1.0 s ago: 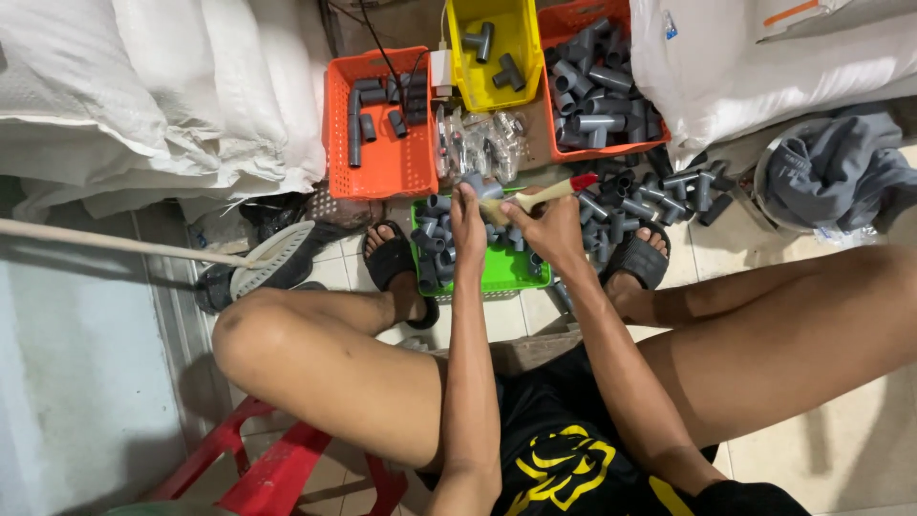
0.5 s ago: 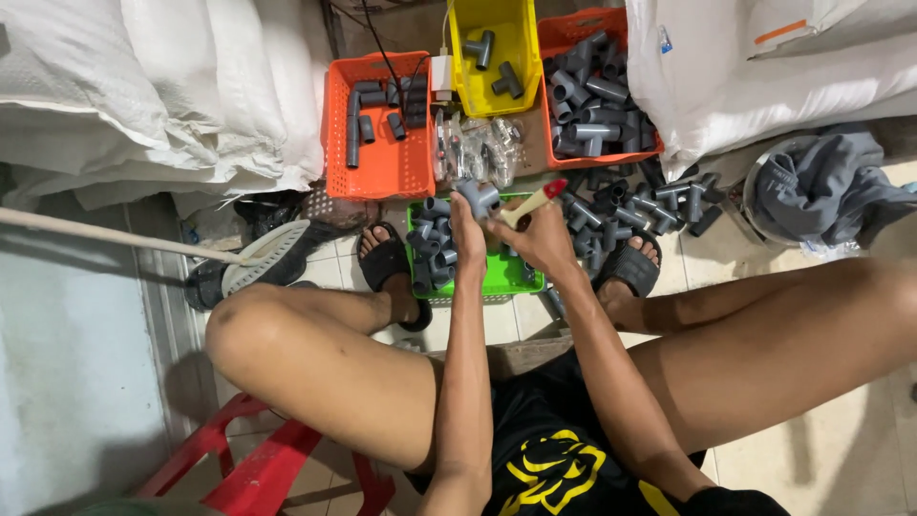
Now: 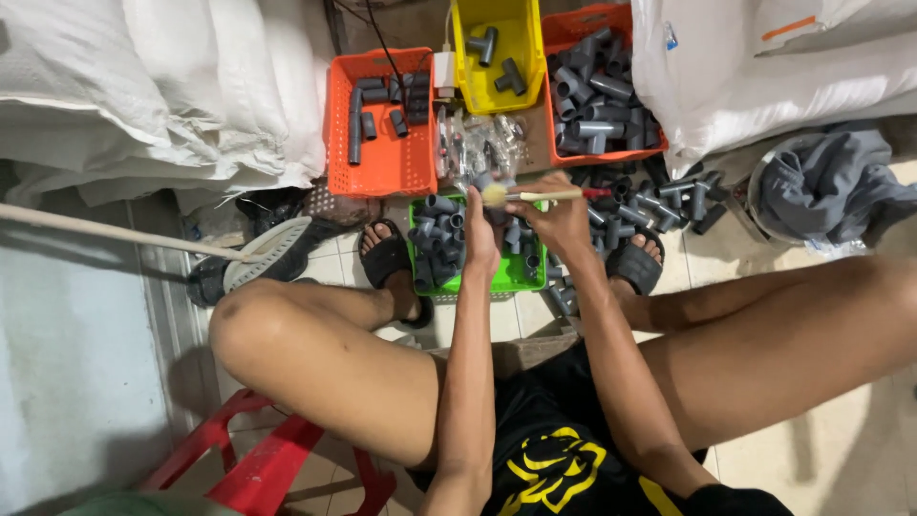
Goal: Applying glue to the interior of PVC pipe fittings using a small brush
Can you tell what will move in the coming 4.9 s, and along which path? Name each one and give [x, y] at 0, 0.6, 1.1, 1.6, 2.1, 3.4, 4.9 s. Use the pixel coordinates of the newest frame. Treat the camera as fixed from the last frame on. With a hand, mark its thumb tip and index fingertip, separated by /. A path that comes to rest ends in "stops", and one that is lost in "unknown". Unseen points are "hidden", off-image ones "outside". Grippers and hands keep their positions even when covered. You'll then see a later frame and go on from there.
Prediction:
gray PVC tee fitting: [489, 195] [524, 195] [497, 193] [482, 200] [483, 197] [520, 207] [487, 194]
small cream brush with red-tipped handle: [542, 195] [583, 175] [549, 196] [537, 210] [542, 215] [583, 197] [571, 202]
left hand: [470, 184]/[488, 177] [505, 187]/[516, 175] [498, 187]/[491, 184] [459, 194]/[482, 177] [504, 189]/[480, 183] [537, 222]/[516, 183] [474, 187]/[496, 204]
right hand: [506, 211]/[510, 193] [536, 170]/[550, 157] [528, 220]/[532, 201] [503, 198]/[510, 189] [509, 212]/[513, 203] [551, 184]/[554, 173] [523, 196]/[535, 186]

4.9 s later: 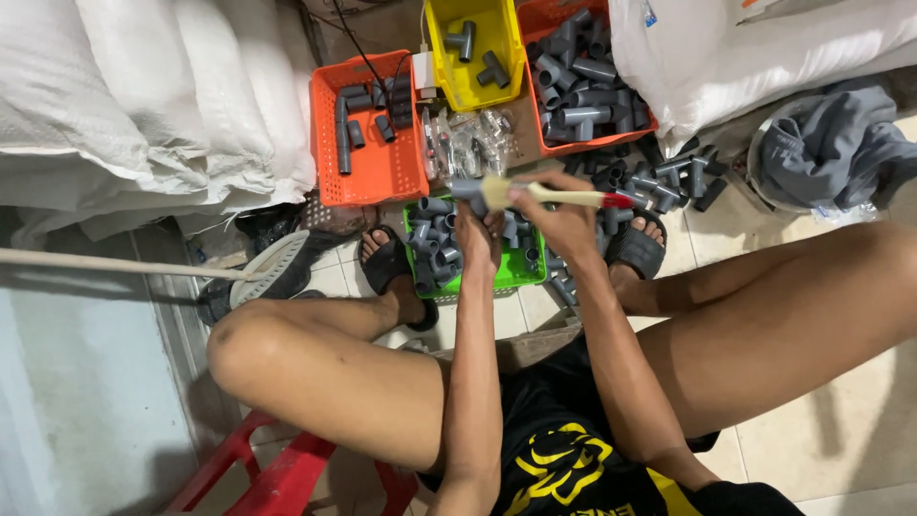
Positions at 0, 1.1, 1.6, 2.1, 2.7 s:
gray PVC tee fitting: [474, 193] [479, 199] [496, 183] [489, 200] [489, 177]
small cream brush with red-tipped handle: [555, 196] [561, 192] [585, 181] [560, 184] [581, 175]
left hand: [460, 188]/[484, 203] [471, 193]/[483, 184] [495, 191]/[479, 172] [496, 199]/[495, 183] [480, 194]/[473, 177]
right hand: [506, 195]/[517, 183] [509, 193]/[519, 181] [542, 172]/[550, 167] [514, 186]/[523, 179] [541, 181]/[545, 180]

